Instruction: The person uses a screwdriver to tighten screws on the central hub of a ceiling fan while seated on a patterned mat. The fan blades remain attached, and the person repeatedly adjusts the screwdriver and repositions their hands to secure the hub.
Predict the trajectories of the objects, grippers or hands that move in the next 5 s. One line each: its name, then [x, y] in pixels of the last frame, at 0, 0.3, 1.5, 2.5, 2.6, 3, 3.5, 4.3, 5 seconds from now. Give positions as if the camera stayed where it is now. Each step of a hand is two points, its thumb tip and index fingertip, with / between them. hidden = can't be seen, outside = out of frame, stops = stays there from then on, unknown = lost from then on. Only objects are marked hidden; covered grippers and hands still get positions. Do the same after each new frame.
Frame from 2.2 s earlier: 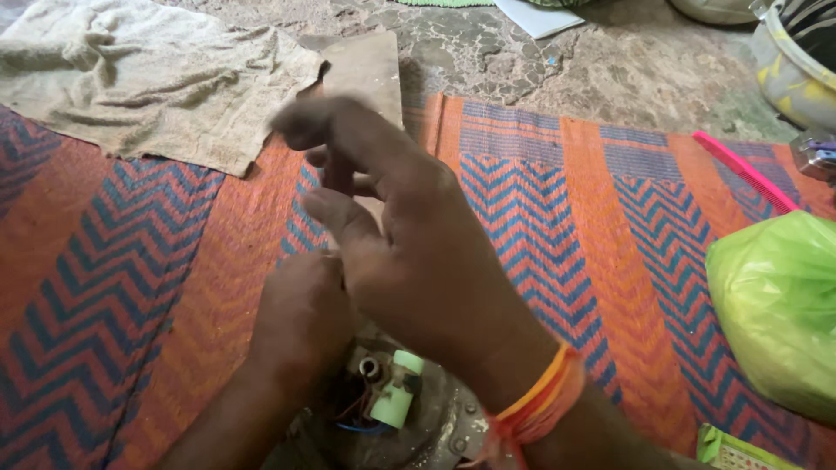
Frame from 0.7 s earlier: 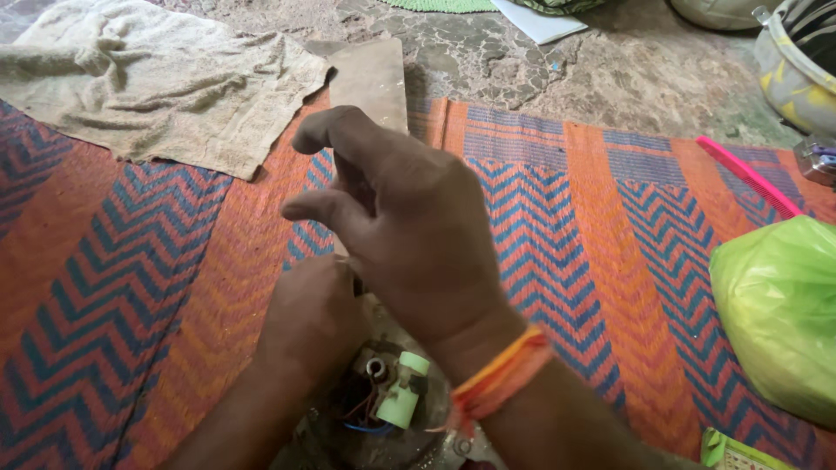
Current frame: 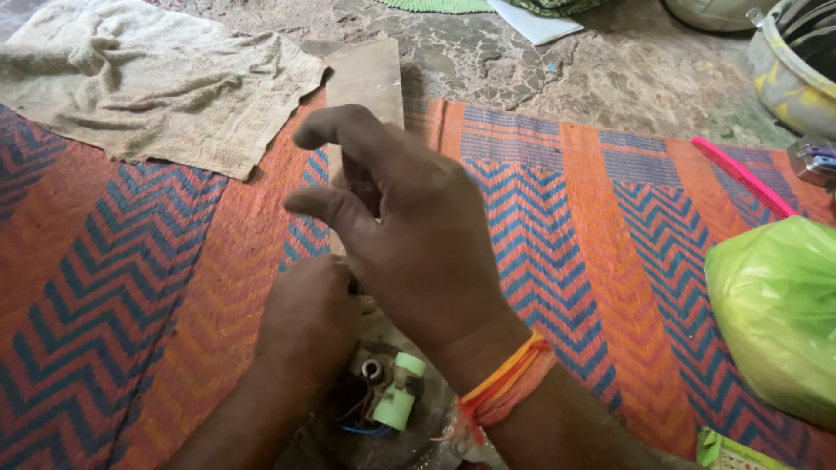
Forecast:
red-handled screwdriver: [354, 202] [331, 204] [328, 205] [351, 219] [348, 217] [340, 213] [344, 223] [312, 234] [340, 221]
left hand: [358, 289]/[359, 290] [374, 284]/[368, 285] [372, 286]/[369, 282] [360, 295]/[364, 294] [366, 297]/[363, 296] [381, 300]/[367, 295] [367, 297]/[364, 292] [378, 307]/[361, 304] [377, 298]/[360, 292]
right hand: [295, 204]/[311, 141] [348, 223]/[271, 121] [283, 214]/[281, 151] [312, 213]/[306, 167] [310, 208]/[302, 162] [303, 213]/[307, 177] [300, 172]/[294, 182] [182, 191]/[311, 230] [291, 92]/[332, 197]

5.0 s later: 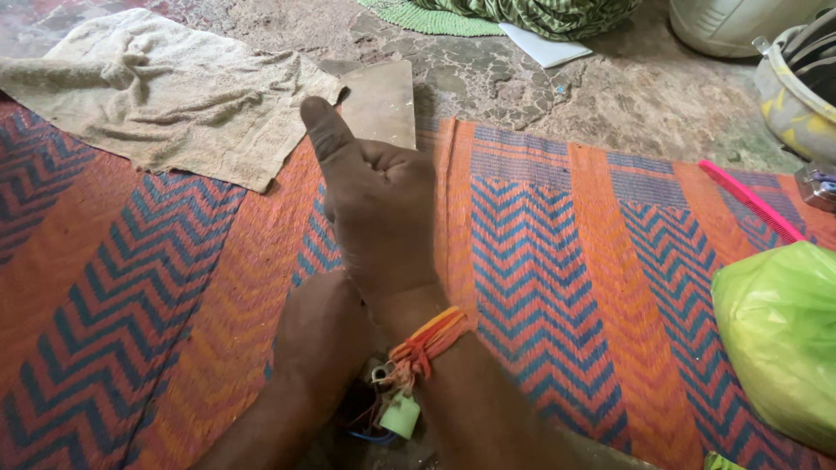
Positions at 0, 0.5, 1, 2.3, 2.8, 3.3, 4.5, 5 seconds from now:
red-handled screwdriver: [356, 230] [371, 223] [374, 229] [374, 227] [352, 249] [377, 239] [357, 239] [304, 269]
left hand: [385, 306]/[369, 299] [306, 130]/[352, 211] [327, 166]/[350, 215] [398, 224]/[397, 234] [378, 307]/[379, 305] [383, 283]/[374, 280] [364, 302]/[351, 310] [350, 358]/[343, 342]
right hand: [314, 111]/[348, 208] [339, 120]/[360, 214] [326, 136]/[357, 231] [355, 111]/[350, 197] [262, 201]/[348, 250] [339, 120]/[366, 219] [296, 133]/[333, 214] [189, 206]/[244, 244]

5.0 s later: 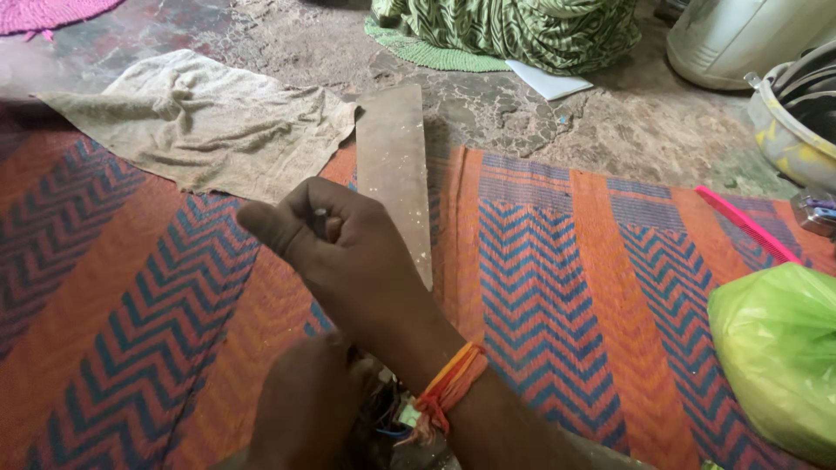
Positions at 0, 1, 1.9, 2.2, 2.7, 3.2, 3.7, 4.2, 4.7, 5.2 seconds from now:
red-handled screwdriver: [336, 268] [336, 281] [352, 268] [368, 261] [381, 254] [386, 258] [395, 251] [391, 251] [381, 260] [373, 245]
left hand: [367, 358]/[360, 345] [369, 357]/[355, 339] [377, 339]/[379, 322] [364, 324]/[368, 315] [377, 325]/[383, 318] [393, 326]/[387, 326] [396, 324]/[391, 314] [400, 324]/[390, 323] [398, 328]/[401, 326] [394, 325]/[398, 338]
right hand: [250, 213]/[287, 246] [310, 298]/[308, 229] [337, 272]/[337, 199] [356, 264]/[368, 209] [368, 258]/[383, 206] [371, 257]/[377, 200] [373, 245]/[379, 170] [365, 249]/[369, 184] [361, 235]/[349, 203] [358, 229]/[349, 202]

